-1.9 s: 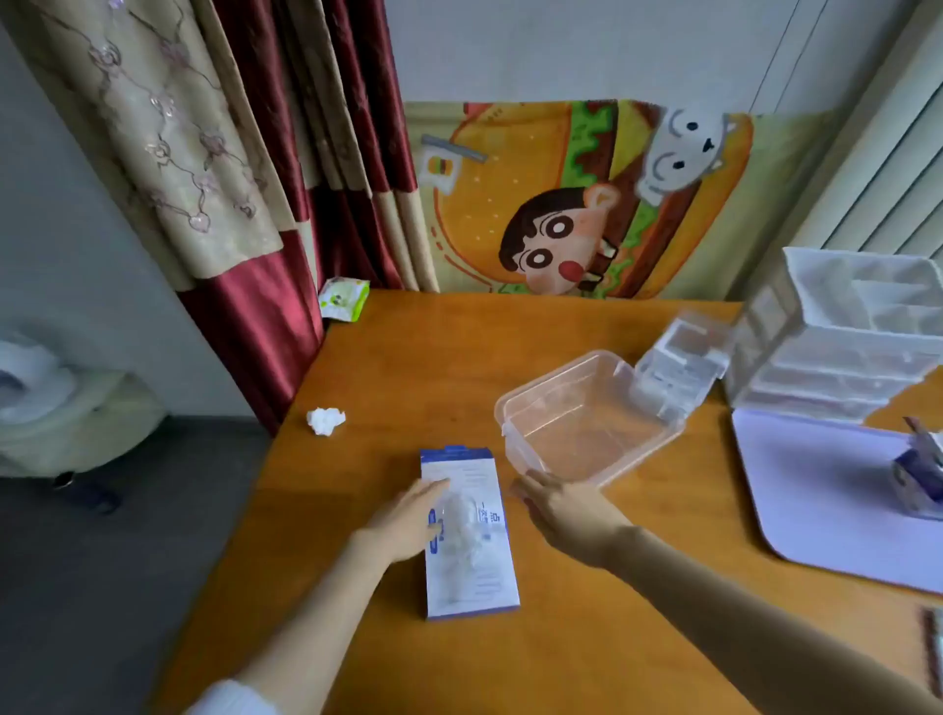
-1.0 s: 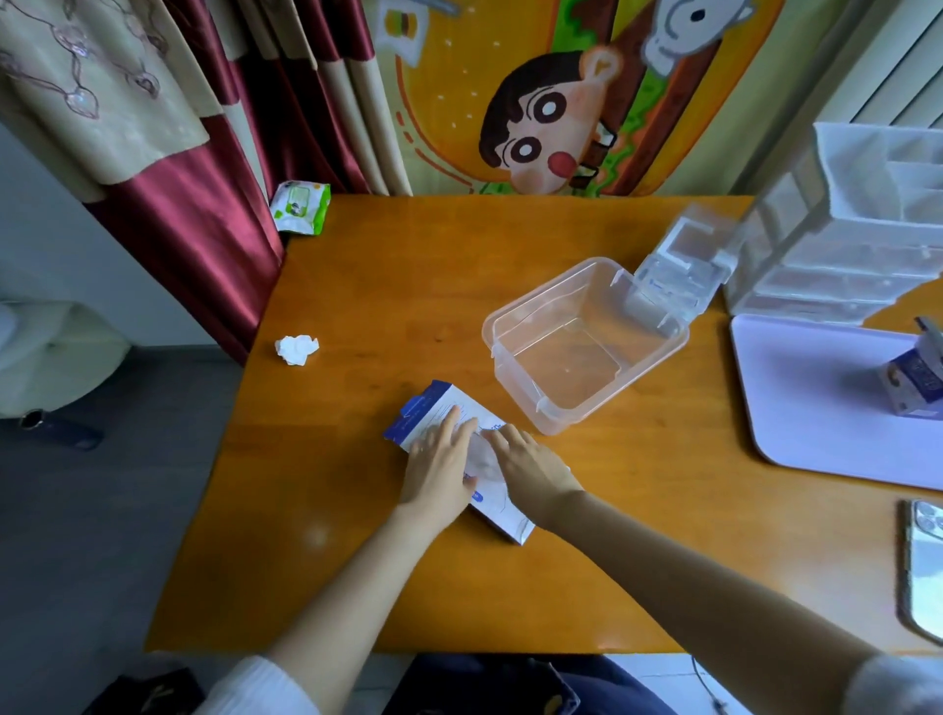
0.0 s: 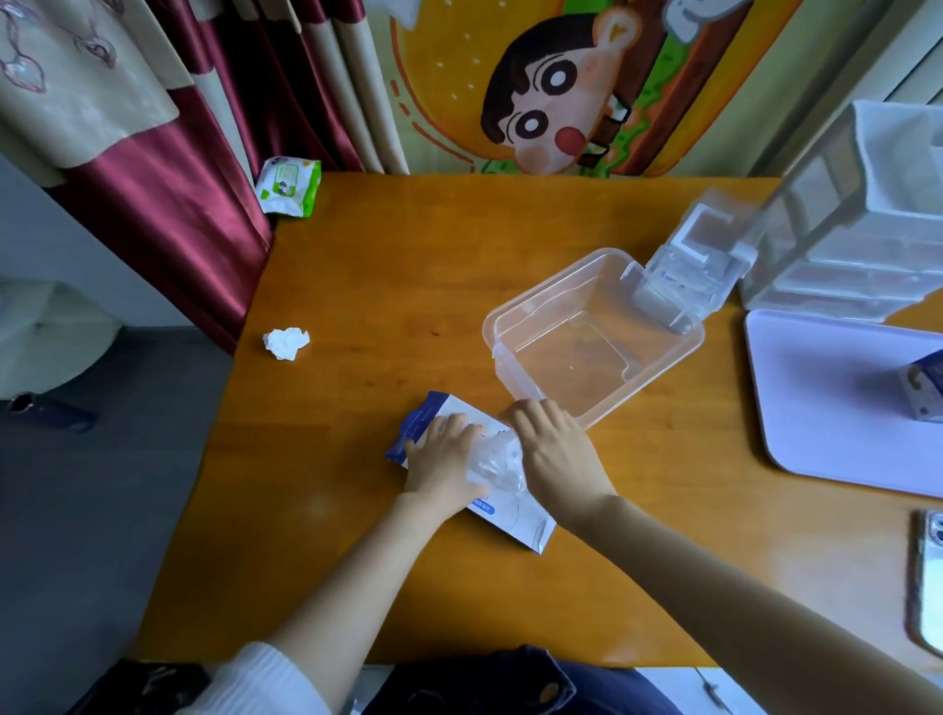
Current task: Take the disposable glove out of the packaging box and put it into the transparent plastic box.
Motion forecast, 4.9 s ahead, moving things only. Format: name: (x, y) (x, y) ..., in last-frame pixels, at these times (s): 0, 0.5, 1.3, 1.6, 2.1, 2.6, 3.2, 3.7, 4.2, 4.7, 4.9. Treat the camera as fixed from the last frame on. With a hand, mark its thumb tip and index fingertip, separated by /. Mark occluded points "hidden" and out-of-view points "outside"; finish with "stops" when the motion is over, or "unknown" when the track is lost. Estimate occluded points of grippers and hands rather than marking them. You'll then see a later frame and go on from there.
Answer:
blue and white glove packaging box: (483, 472) (492, 475) (490, 474) (488, 476) (500, 482) (507, 488) (510, 497) (509, 479) (458, 462) (418, 470) (418, 470)
transparent plastic box: (592, 338) (592, 338) (592, 338) (592, 338) (592, 338) (592, 338) (592, 338) (592, 338) (592, 338) (592, 362) (589, 396)
clear disposable glove: (497, 460) (485, 460) (489, 458) (497, 459) (554, 461) (573, 465) (576, 453) (604, 460) (710, 429) (738, 447) (741, 457)
left hand: (486, 480)/(481, 423) (491, 483)/(481, 426) (492, 484)/(476, 431) (494, 483)/(475, 427) (501, 490)/(492, 432) (500, 499)/(493, 435) (513, 420)/(505, 432) (548, 525)/(550, 486) (509, 475)/(502, 445) (566, 431)/(579, 416) (573, 477)/(569, 433)
right hand: (540, 442)/(512, 424) (496, 449)/(484, 436) (514, 489)/(498, 461) (542, 466)/(512, 455) (588, 404)/(590, 410) (618, 416)/(595, 391) (624, 412)/(622, 421) (647, 415)/(637, 431) (755, 356)/(744, 374) (762, 368)/(755, 388) (708, 371)/(706, 381)

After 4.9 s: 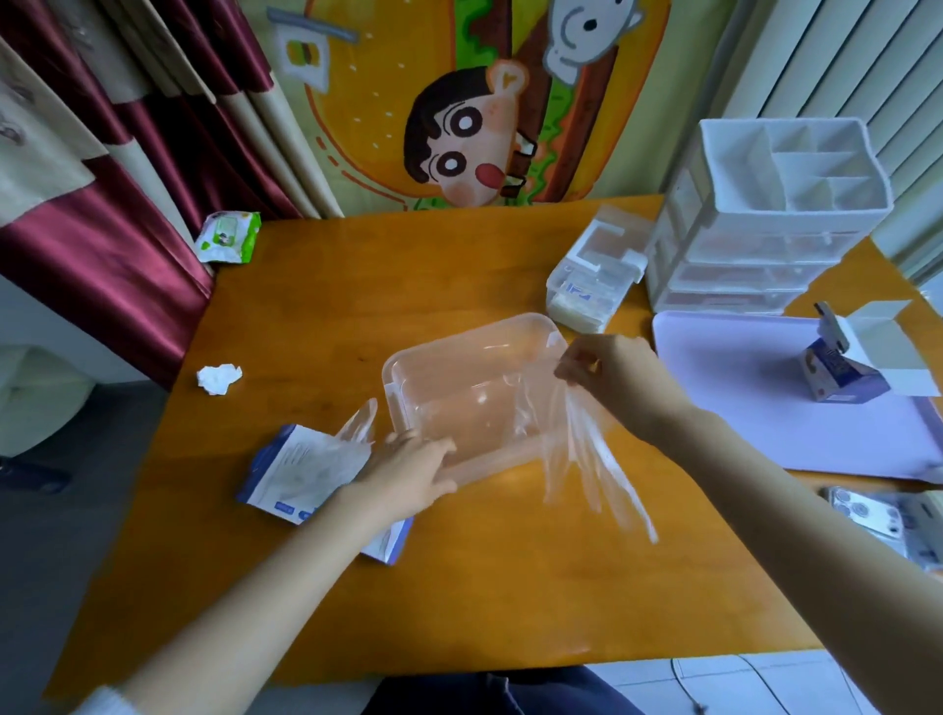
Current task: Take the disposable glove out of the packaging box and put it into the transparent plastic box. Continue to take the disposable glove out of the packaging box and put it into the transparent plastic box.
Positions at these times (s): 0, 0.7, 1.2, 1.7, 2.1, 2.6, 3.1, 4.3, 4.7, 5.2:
blue and white glove packaging box: (324, 491) (324, 491) (324, 491) (324, 491) (324, 491) (328, 492) (344, 498) stops
clear disposable glove: (579, 435) (460, 403) (456, 406) (453, 408) (450, 410) (397, 423) (397, 423) (397, 423) hidden hidden
clear disposable glove: (333, 454) (333, 454) (333, 454) (333, 454) (333, 454) (333, 454) (334, 476) (390, 435) (387, 419) (426, 414)
left hand: (459, 475)/(460, 435) (419, 368)/(412, 394) (457, 415)/(475, 390) (462, 451)/(483, 413) (453, 391)/(465, 373) (330, 465)/(336, 455) (339, 498)/(329, 459) (368, 412)/(347, 355) (369, 371)/(374, 383) (374, 368)/(390, 384)
right hand: (560, 362)/(561, 371) (519, 369)/(522, 381) (501, 372)/(493, 368) (504, 438)/(480, 408) (476, 386)/(468, 371) (329, 491)/(327, 449) (346, 447)/(353, 447) (395, 362)/(400, 374) (411, 449)/(414, 412) (453, 373)/(440, 399)

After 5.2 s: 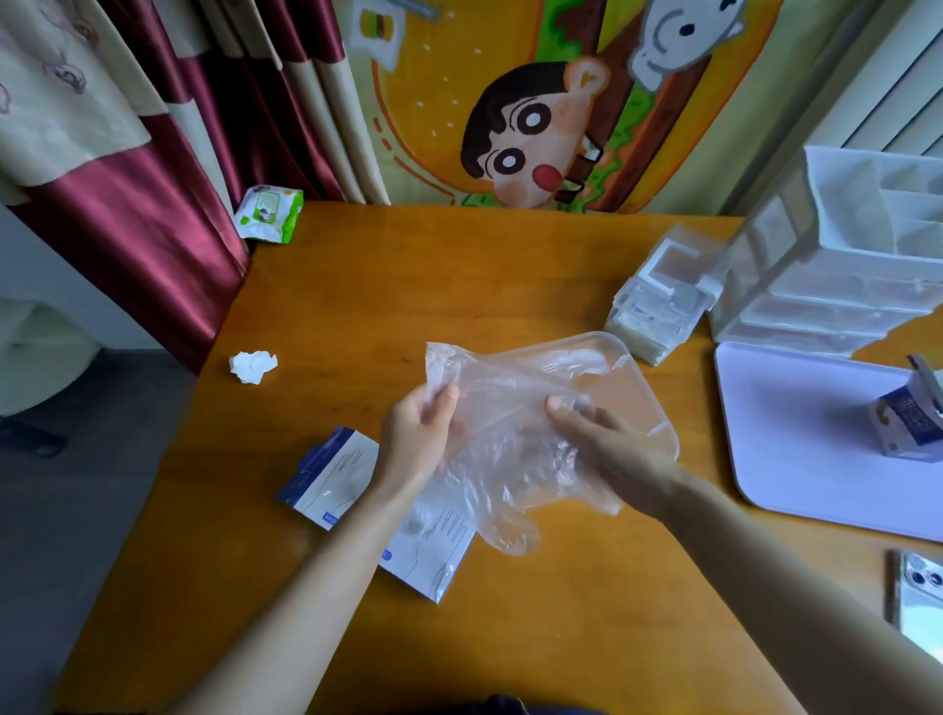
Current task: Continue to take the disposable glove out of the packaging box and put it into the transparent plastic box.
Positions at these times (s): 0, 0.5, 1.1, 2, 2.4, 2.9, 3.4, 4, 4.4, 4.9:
clear disposable glove: (508, 442) (538, 411) (528, 441) (543, 437) (513, 453) (513, 453) (513, 453) hidden hidden hidden
clear disposable glove: hidden hidden (394, 470) (394, 470) (394, 471) (397, 481) (425, 457) (487, 467) (494, 434) (544, 456)
left hand: (449, 383)/(460, 400) (471, 371)/(462, 385) (512, 482)/(517, 445) (525, 431)/(545, 391) (362, 476)/(363, 442) (391, 526)/(372, 472) (390, 529)/(370, 473) (506, 443)/(493, 401) (489, 397)/(484, 421) (492, 416)/(455, 354)
right hand: (546, 400)/(522, 425) (585, 357)/(590, 370) (569, 418)/(562, 384) (554, 406)/(544, 378) (443, 502)/(406, 476) (407, 484)/(400, 479) (478, 394)/(469, 406) (500, 403)/(501, 427) (495, 429)/(534, 396) (549, 427)/(552, 435)

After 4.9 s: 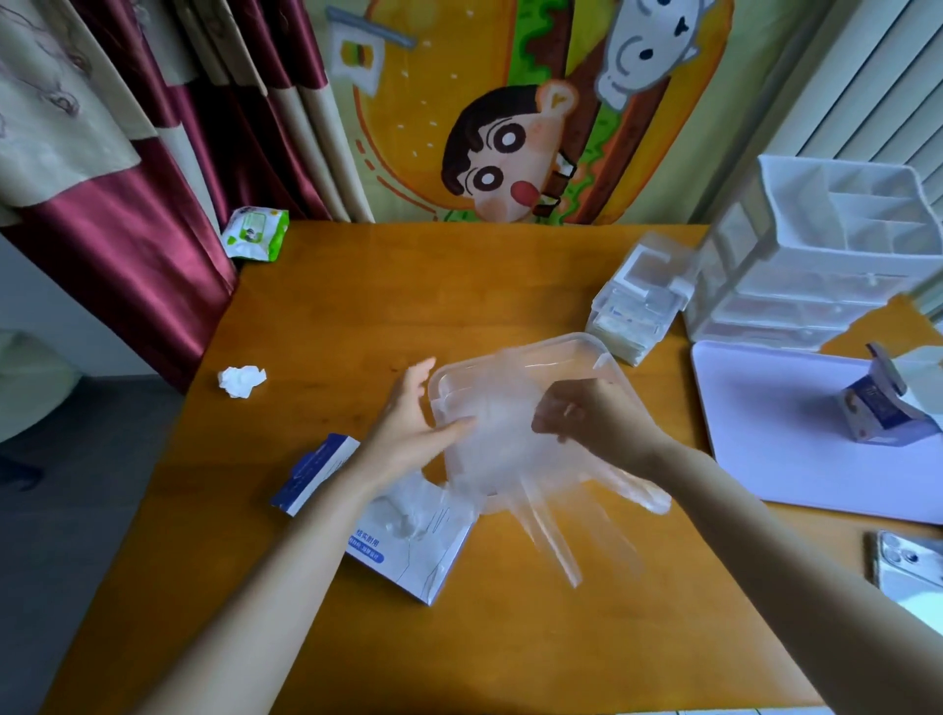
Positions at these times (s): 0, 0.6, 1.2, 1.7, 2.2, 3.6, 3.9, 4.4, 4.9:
clear disposable glove: (530, 450) (548, 421) (530, 406) (525, 406) (520, 410) (418, 451) stops
clear disposable glove: hidden hidden (382, 474) (382, 474) (382, 474) (381, 486) (382, 487) (391, 492) (390, 483)
left hand: (478, 412)/(441, 356) (501, 375)/(505, 371) (464, 433)/(480, 395) (488, 462)/(509, 432) (485, 479)/(492, 420) (387, 518)/(367, 474) (391, 520)/(367, 474) (393, 519)/(367, 473) (398, 516)/(366, 461)
right hand: (533, 420)/(536, 427) (561, 399)/(560, 391) (551, 379)/(553, 378) (562, 413)/(536, 392) (545, 455)/(533, 387) (389, 488)/(391, 475) (401, 495)/(408, 496) (412, 438)/(403, 439) (424, 403)/(421, 418)

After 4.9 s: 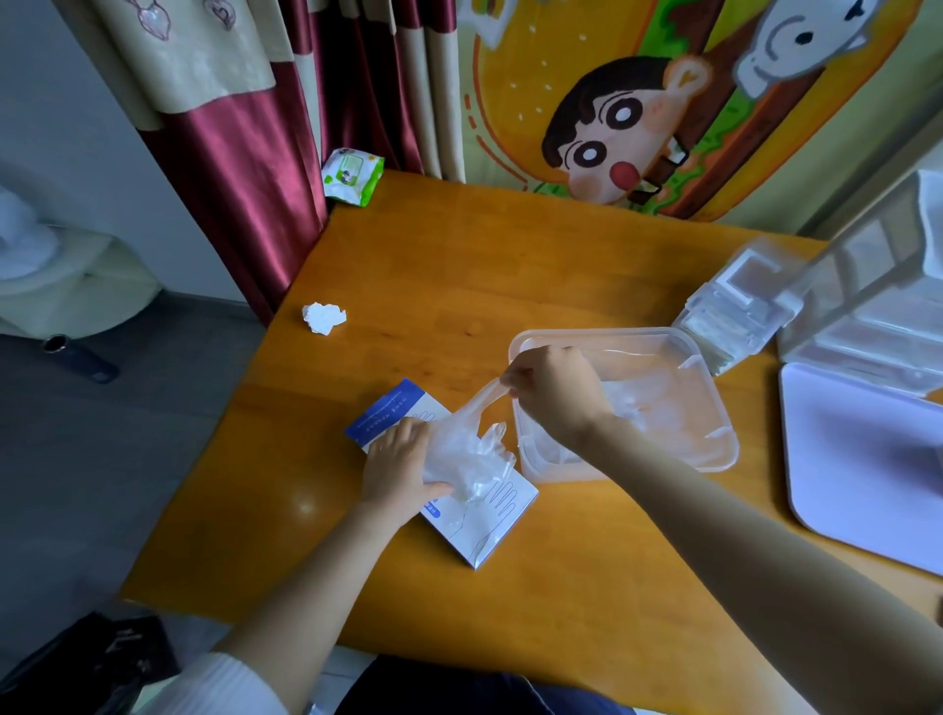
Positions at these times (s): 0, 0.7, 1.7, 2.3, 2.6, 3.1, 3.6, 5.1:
blue and white glove packaging box: (445, 473) (449, 479) (460, 478) (471, 471) (471, 470) (468, 469) stops
clear disposable glove: (467, 442) (482, 462) (474, 455) (506, 444) (507, 457) (515, 442) (504, 440) (584, 415)
left hand: (462, 475)/(437, 417) (461, 463)/(476, 442) (457, 460)/(443, 430) (460, 453)/(463, 418) (491, 457)/(476, 420) (487, 460)/(471, 427) (480, 462)/(472, 420) (591, 377)/(585, 372)
right hand: (514, 371)/(506, 385) (469, 429)/(473, 403) (477, 393)/(457, 399) (512, 395)/(513, 390) (512, 416)/(502, 423) (542, 374)/(538, 380) (515, 427)/(518, 450) (627, 384)/(621, 370)

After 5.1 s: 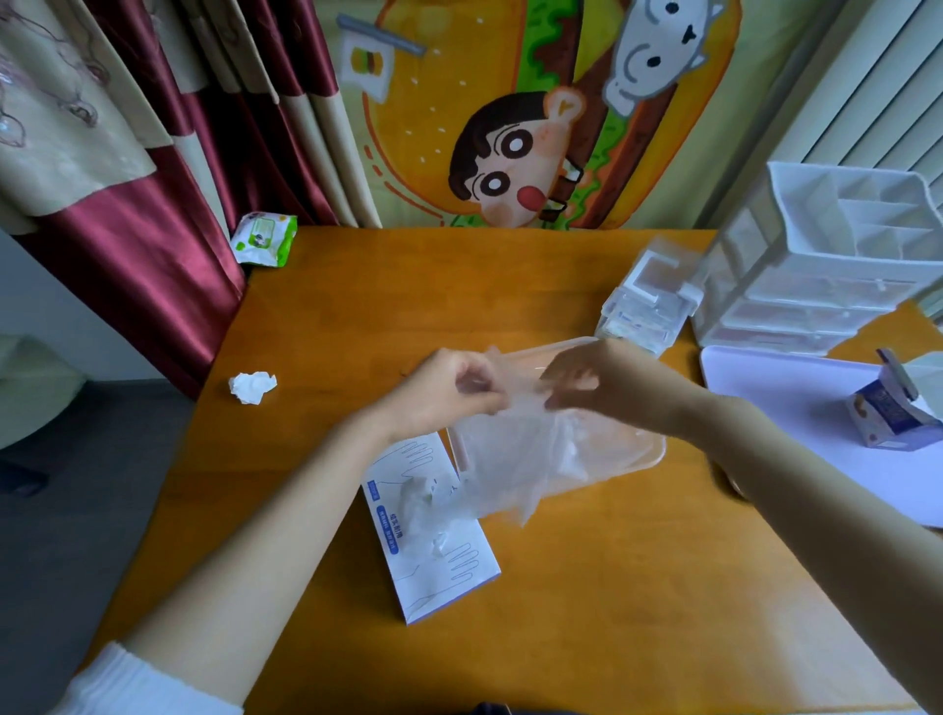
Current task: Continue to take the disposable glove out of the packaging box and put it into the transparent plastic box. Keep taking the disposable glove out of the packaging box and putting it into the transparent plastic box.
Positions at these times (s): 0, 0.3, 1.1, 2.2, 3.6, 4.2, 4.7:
clear disposable glove: (508, 442) (509, 406) (528, 415) (525, 445) (556, 422) stops
left hand: (507, 405)/(503, 400) (494, 361)/(486, 368) (481, 426)/(478, 386) (494, 455)/(524, 420) (454, 548)/(424, 490) (440, 551)/(428, 469) (440, 552)/(429, 470)
right hand: (542, 405)/(534, 393) (566, 384)/(543, 386) (561, 386)/(574, 382) (566, 455)/(548, 397) (517, 463)/(510, 434) (447, 507)/(442, 502) (453, 469)/(444, 472)

